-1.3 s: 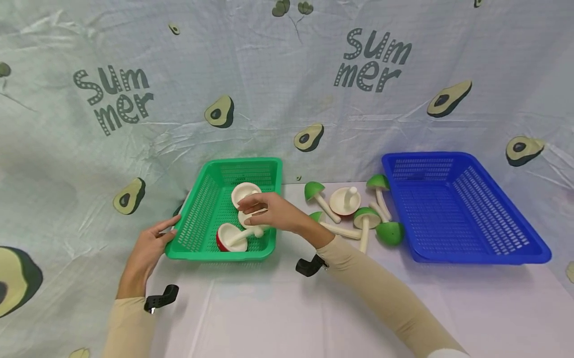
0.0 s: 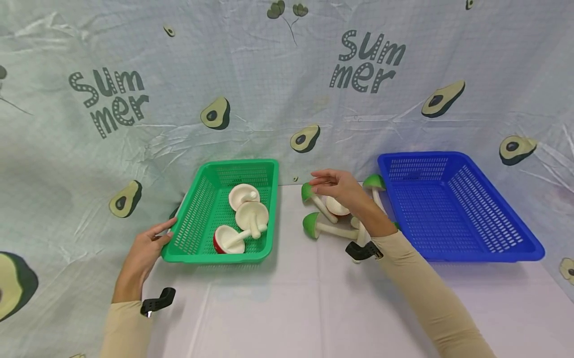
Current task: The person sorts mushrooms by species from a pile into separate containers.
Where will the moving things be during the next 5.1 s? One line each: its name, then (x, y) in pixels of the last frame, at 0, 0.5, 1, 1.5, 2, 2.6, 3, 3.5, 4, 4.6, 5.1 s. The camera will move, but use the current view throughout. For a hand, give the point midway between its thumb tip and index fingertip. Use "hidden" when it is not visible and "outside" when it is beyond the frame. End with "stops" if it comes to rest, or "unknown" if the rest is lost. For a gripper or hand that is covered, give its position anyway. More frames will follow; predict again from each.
red-capped toy mushroom: (337, 206) (337, 206) (340, 199) (339, 201) (337, 200) (338, 200) (334, 201) (333, 191) (326, 192) (319, 190) (311, 186)
right hand: (308, 182) (330, 172) (338, 167) (332, 174) (332, 187) (337, 201) (340, 200) (340, 193) (335, 193) (327, 190) (321, 186)

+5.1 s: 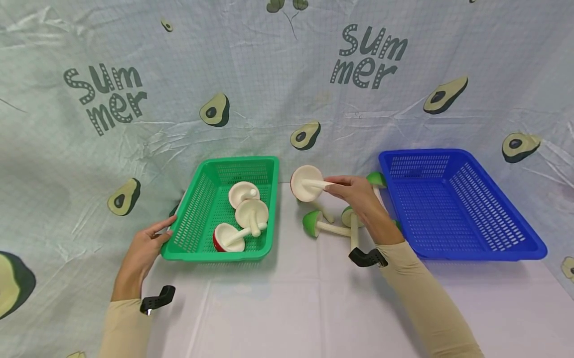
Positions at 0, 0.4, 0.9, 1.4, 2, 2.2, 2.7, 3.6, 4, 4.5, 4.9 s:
red-capped toy mushroom: (311, 184) (302, 181) (290, 180) (275, 178) (255, 186) (250, 191) (239, 199) (228, 207) stops
right hand: (321, 184) (313, 181) (300, 178) (286, 178) (266, 185) (260, 188) (248, 193) (230, 202) (228, 205) (252, 194) (269, 190)

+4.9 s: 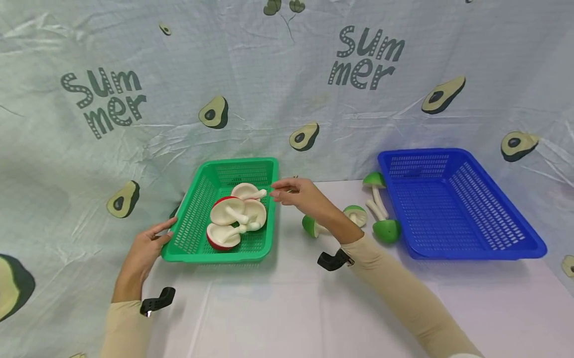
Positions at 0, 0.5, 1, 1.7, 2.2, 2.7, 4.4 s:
left hand: (171, 224) (172, 224) (175, 217) (202, 204) (234, 199) (269, 199) (340, 239)
right hand: (268, 191) (291, 192) (312, 199) (338, 204) (389, 198) (455, 196) (524, 216)

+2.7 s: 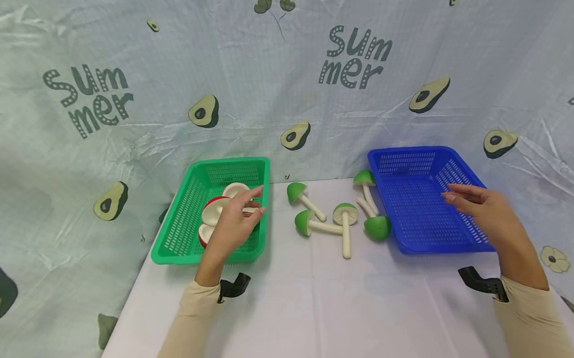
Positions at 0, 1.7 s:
left hand: (261, 198) (333, 236)
right hand: (442, 192) (506, 210)

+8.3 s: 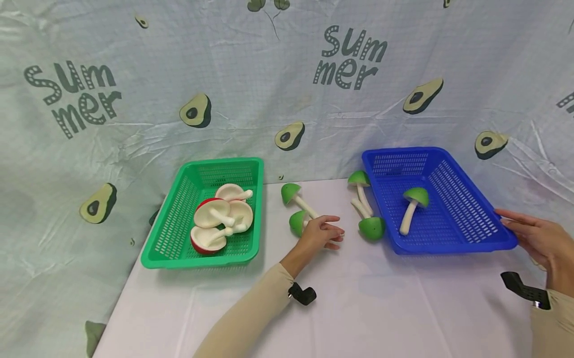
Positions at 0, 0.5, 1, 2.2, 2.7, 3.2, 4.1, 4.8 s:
green-capped toy mushroom: (307, 226) (311, 228) (305, 220) (314, 198) (322, 192) (334, 186) (357, 180) (387, 182)
left hand: (336, 225) (325, 233) (314, 229) (316, 213) (323, 207) (333, 202) (354, 196) (384, 197)

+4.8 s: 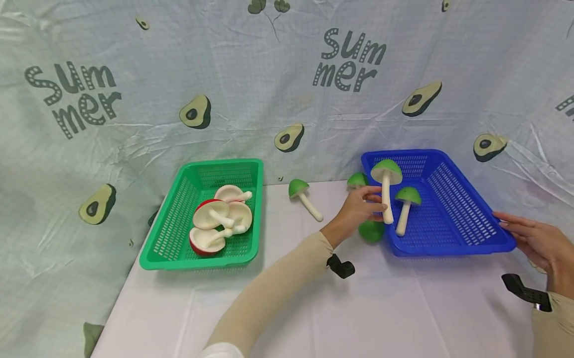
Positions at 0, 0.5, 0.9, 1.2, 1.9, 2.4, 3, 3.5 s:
green-capped toy mushroom: (387, 184) (400, 203) (394, 211) stops
left hand: (383, 198) (391, 200) (362, 200) (336, 202) (306, 206) stops

